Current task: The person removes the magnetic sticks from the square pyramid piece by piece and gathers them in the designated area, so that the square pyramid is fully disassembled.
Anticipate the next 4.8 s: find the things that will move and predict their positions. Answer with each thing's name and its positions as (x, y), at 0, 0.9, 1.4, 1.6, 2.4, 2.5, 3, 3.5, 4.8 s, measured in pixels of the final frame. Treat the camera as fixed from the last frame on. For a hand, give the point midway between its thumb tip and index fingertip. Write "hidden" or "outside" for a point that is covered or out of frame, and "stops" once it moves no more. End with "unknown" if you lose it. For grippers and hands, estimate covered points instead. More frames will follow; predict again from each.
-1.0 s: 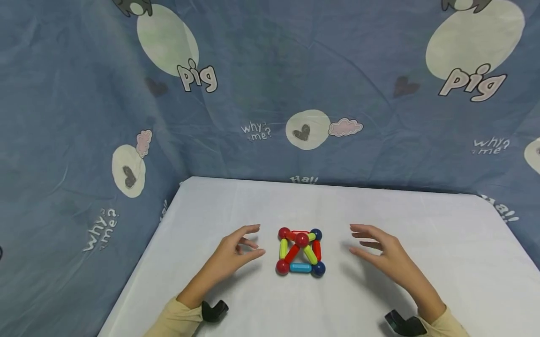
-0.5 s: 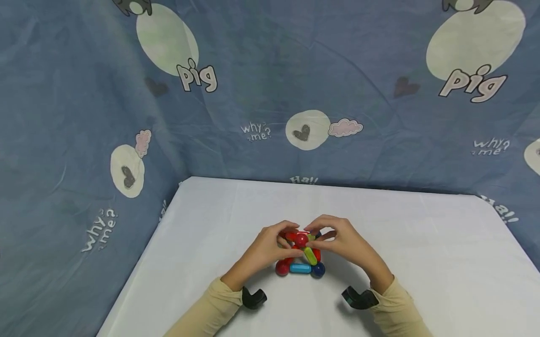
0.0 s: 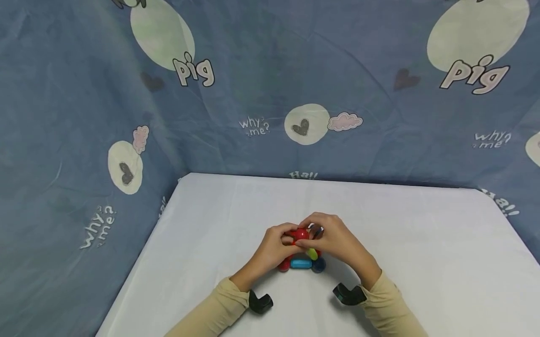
red magnetic ball: (302, 235) (302, 236) (309, 225) (323, 215) (341, 216) stops
left hand: (297, 238) (297, 237) (299, 238) (300, 238) (299, 238) (299, 238) (299, 238) (300, 238) (286, 253)
right hand: (290, 237) (289, 236) (297, 224) (313, 213) (331, 213) (331, 213) (331, 213) (333, 210) (306, 244)

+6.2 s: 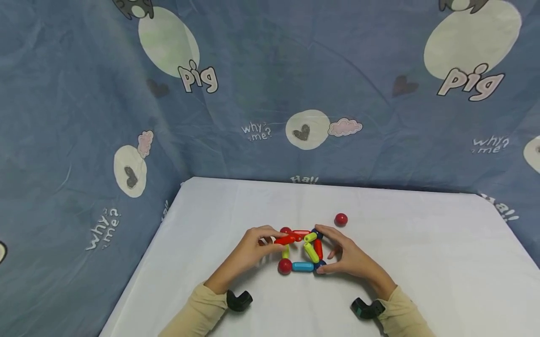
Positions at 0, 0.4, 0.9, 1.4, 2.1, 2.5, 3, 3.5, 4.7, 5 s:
red magnetic stick: (284, 241) (254, 228) (239, 228) stops
left hand: (278, 241) (247, 230) (231, 227) (230, 228) (229, 225) (230, 225) (244, 218) (283, 231) (287, 238) (284, 237)

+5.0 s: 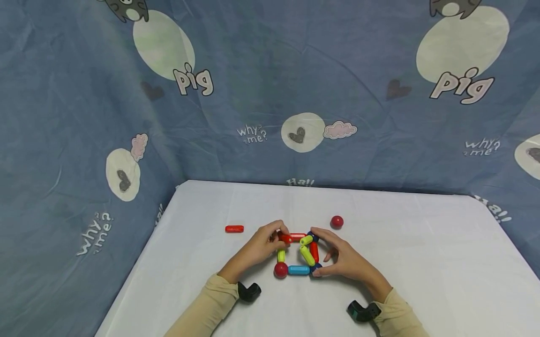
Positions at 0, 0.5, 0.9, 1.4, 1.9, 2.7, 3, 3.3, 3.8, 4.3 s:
red magnetic stick: (285, 239) (286, 235) (288, 235) (278, 231) (240, 233) (216, 239) stops
left hand: (280, 240) (280, 238) (283, 237) (273, 232) (235, 234) (210, 238) (211, 237) (211, 238) (212, 236) (244, 238)

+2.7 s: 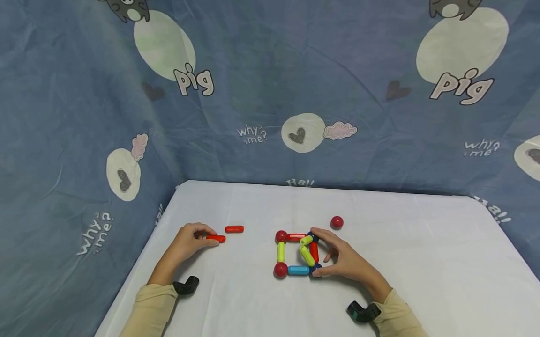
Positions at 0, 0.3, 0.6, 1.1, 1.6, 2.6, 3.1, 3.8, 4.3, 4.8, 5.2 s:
left hand: (210, 238) (211, 237) (211, 238) (212, 236) (244, 238) (296, 247) (298, 253) (297, 260) stops

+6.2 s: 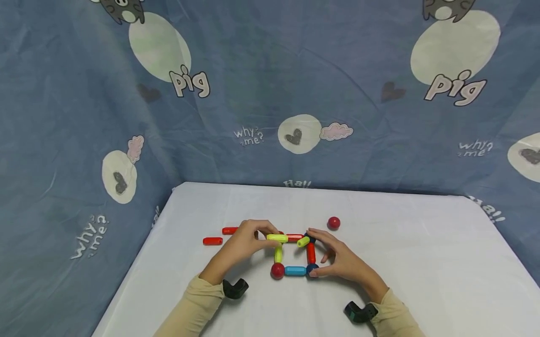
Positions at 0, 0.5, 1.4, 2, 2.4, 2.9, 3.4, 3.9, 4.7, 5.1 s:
yellow-green magnetic stick: (277, 239) (249, 238) (244, 242) stops
left hand: (272, 240) (244, 239) (237, 244) (241, 239) (260, 237) (289, 243) (295, 242) (293, 243) (294, 247) (297, 251)

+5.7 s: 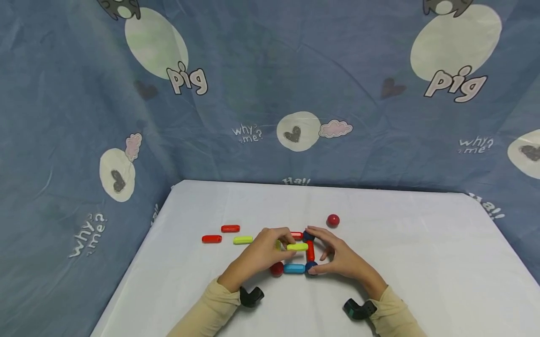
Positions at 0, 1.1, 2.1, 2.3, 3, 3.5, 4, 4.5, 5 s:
yellow-green magnetic stick: (297, 247) (220, 253) stops
red magnetic stick: (295, 236) (295, 236) (295, 236) (295, 236) (295, 238) (299, 250) (290, 247) stops
red magnetic ball: (277, 235) (277, 235) (277, 235) (277, 235) (280, 237) (282, 250) (274, 246) stops
dark blue magnetic ball: (309, 236) (309, 236) (309, 236) (309, 236) (310, 238) (315, 251) stops
red magnetic ball: (276, 269) (276, 269) (276, 269) (276, 269) (278, 271) (282, 288) (277, 284) (273, 284) (276, 289)
dark blue magnetic ball: (310, 268) (310, 268) (310, 268) (310, 268) (314, 270) (319, 289) (314, 286) (311, 287) (313, 291)
light blue magnetic stick: (294, 269) (294, 269) (294, 269) (294, 269) (297, 271) (302, 288) (296, 285) (292, 285) (295, 290)
yellow-green magnetic stick: (277, 250) (277, 250) (277, 250) (277, 250) (279, 252) (282, 270) (276, 266) (273, 269) (276, 271)
red magnetic stick: (310, 251) (310, 251) (310, 251) (310, 251) (312, 253) (318, 270) stops
left hand: (288, 249) (212, 254) (207, 254) (208, 252) (263, 244) (283, 250) (275, 248) (274, 249) (280, 250)

